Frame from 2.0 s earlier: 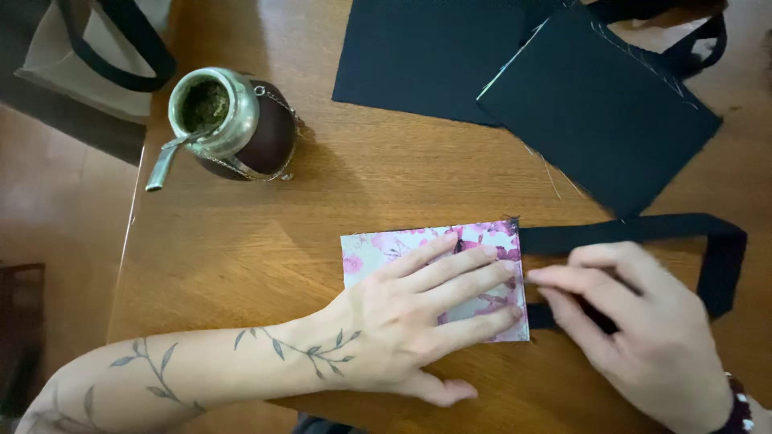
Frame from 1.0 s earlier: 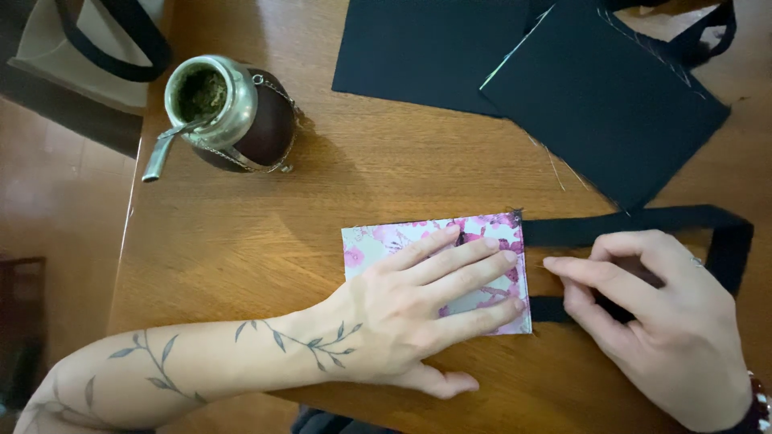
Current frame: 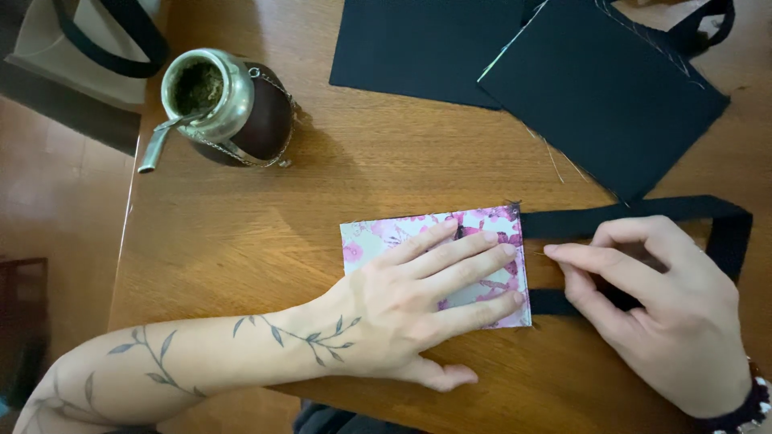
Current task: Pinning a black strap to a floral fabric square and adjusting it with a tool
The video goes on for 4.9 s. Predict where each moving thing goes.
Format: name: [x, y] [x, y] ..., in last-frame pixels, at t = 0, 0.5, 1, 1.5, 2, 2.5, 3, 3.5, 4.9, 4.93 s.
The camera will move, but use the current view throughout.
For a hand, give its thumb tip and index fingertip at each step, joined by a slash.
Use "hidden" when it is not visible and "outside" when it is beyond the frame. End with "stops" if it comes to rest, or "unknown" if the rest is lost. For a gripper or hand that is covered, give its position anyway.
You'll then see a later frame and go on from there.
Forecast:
green-handled seam ripper: [551, 253] [549, 253] [549, 253] [545, 253] [549, 254] [548, 252] [543, 252] [542, 252] [569, 252] [567, 254]

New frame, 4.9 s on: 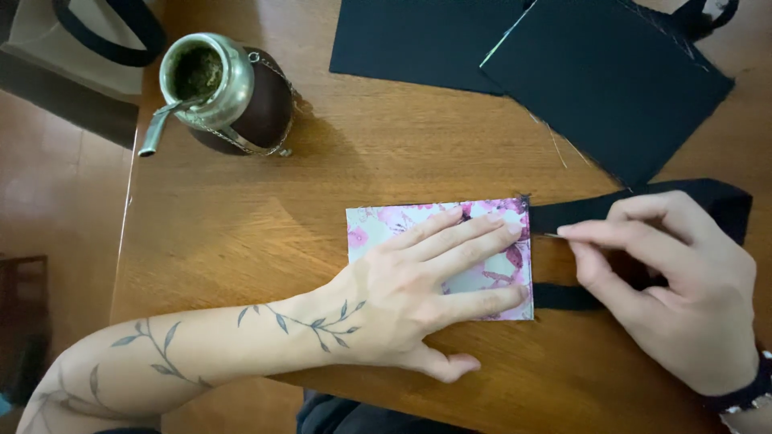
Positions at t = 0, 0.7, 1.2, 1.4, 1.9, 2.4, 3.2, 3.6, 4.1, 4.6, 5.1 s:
green-handled seam ripper: [569, 237] [557, 234] [564, 228] [558, 233] [557, 235] [551, 234] [564, 236] [564, 240] [563, 243] [575, 243] [597, 229]
right hand: [580, 232]/[568, 225] [575, 236]/[556, 224] [576, 230]/[561, 218] [573, 235]/[555, 223] [580, 242]/[556, 223] [565, 234]/[548, 222] [566, 234]/[553, 222] [564, 236]/[552, 229] [565, 242]/[553, 234] [561, 238]/[553, 233] [584, 229]/[575, 219]

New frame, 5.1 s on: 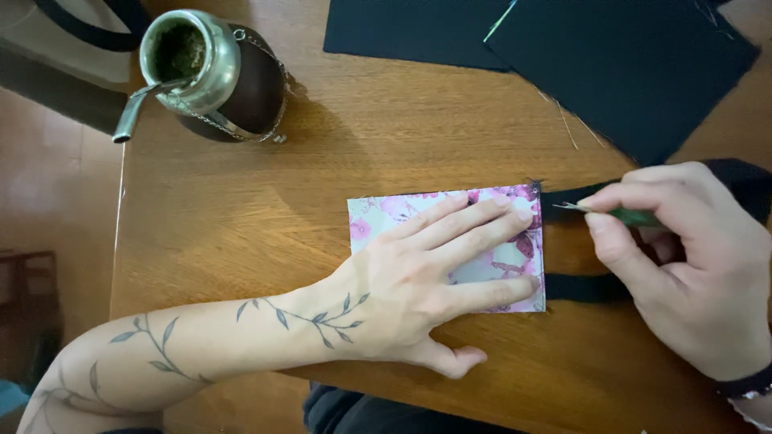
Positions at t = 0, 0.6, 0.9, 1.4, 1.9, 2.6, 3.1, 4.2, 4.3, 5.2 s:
green-handled seam ripper: [610, 213] [575, 223] [574, 221] [571, 221] [575, 226] [607, 228] [605, 228] [588, 226] [591, 230] [622, 212]
left hand: [482, 355]/[528, 285] [489, 348]/[533, 262] [490, 351]/[535, 262] stops
right hand: [596, 213]/[586, 203] [587, 220]/[571, 210] [588, 219]/[571, 206] [587, 225]/[563, 205] [592, 224]/[571, 212] [594, 228]/[564, 208] [595, 226]/[563, 209] [583, 220]/[567, 210] [581, 226]/[563, 218] [608, 213]/[595, 200]

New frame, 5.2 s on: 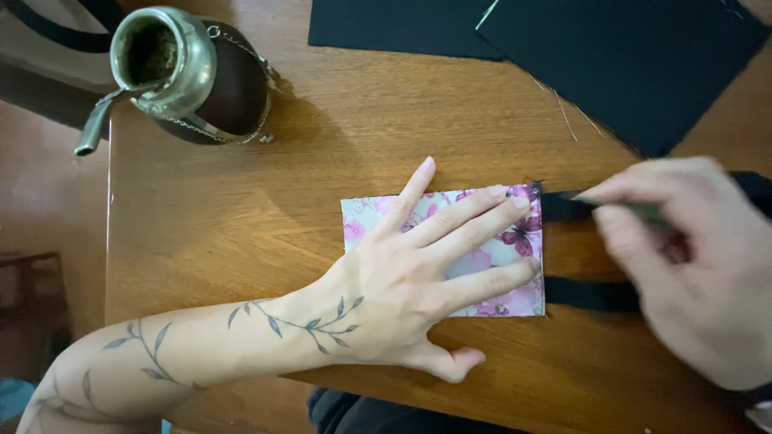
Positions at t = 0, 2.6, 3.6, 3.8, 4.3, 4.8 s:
green-handled seam ripper: [622, 207] [691, 135] [608, 223] [605, 225] [607, 229] [574, 225]
floral fabric piece with black strap: [443, 254] [435, 274] stops
left hand: [478, 359]/[531, 269] [480, 371]/[519, 291] [481, 355]/[527, 270] stops
right hand: [607, 208]/[593, 195] [699, 145]/[642, 102] [590, 243]/[562, 214] [592, 242]/[563, 213] [593, 253]/[562, 212] [576, 225]/[558, 210]

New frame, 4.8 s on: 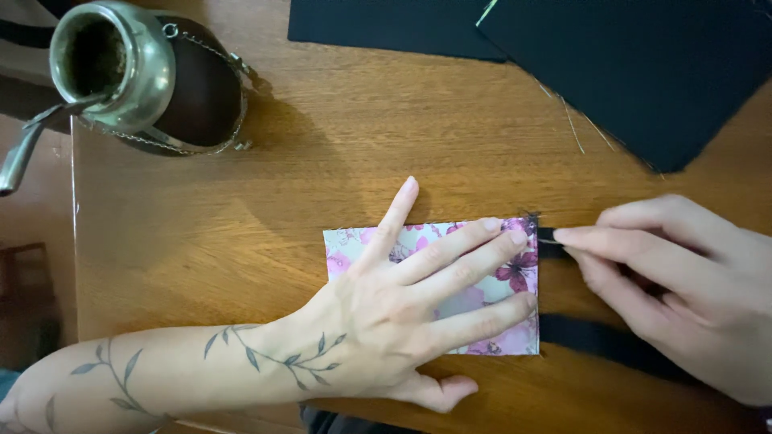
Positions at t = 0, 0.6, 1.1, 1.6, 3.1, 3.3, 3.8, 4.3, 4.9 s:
green-handled seam ripper: [579, 245] [598, 252] [601, 254] [602, 240] [622, 259] [603, 261] [594, 247] [586, 246] [573, 244]
right hand: [582, 244]/[563, 229] [587, 253]/[566, 236] [583, 259]/[568, 239] [596, 241]/[585, 215] [589, 256]/[549, 236] [584, 252]/[550, 233] [583, 248]/[554, 225] [579, 248]/[550, 225] [575, 244]/[562, 221]

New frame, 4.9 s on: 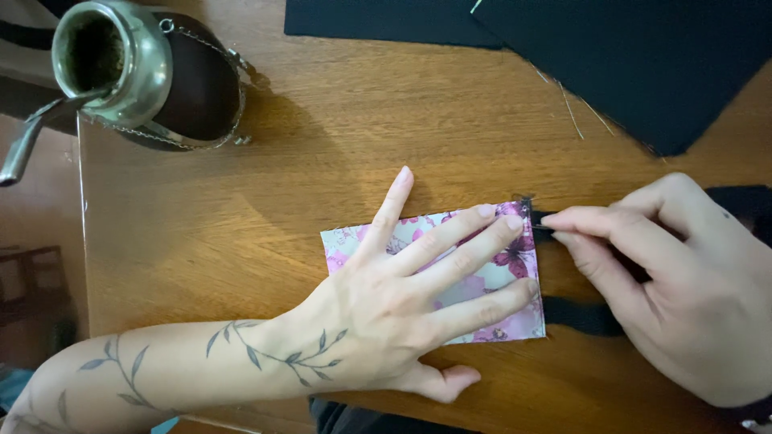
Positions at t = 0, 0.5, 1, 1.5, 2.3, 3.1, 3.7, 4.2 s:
green-handled seam ripper: [567, 231] [579, 239] [604, 230] [572, 265] [586, 251] [562, 242] [580, 256] [553, 280]
floral fabric piece with black strap: [434, 281] [435, 281] [434, 281] [438, 285] [441, 290] [439, 293] [411, 284] [412, 276]
left hand: [474, 372]/[531, 283] [477, 375]/[528, 288] [476, 375]/[530, 285] [480, 372]/[528, 300] [476, 383]/[534, 305] [471, 391]/[529, 314] [489, 333]/[493, 301] [478, 340]/[493, 305]
right hand: [569, 231]/[555, 209] [563, 233]/[551, 213] [585, 233]/[579, 203] [543, 239]/[550, 227] [580, 255]/[572, 226] [564, 250]/[580, 245] [578, 265]/[549, 223] [555, 294]/[531, 257]

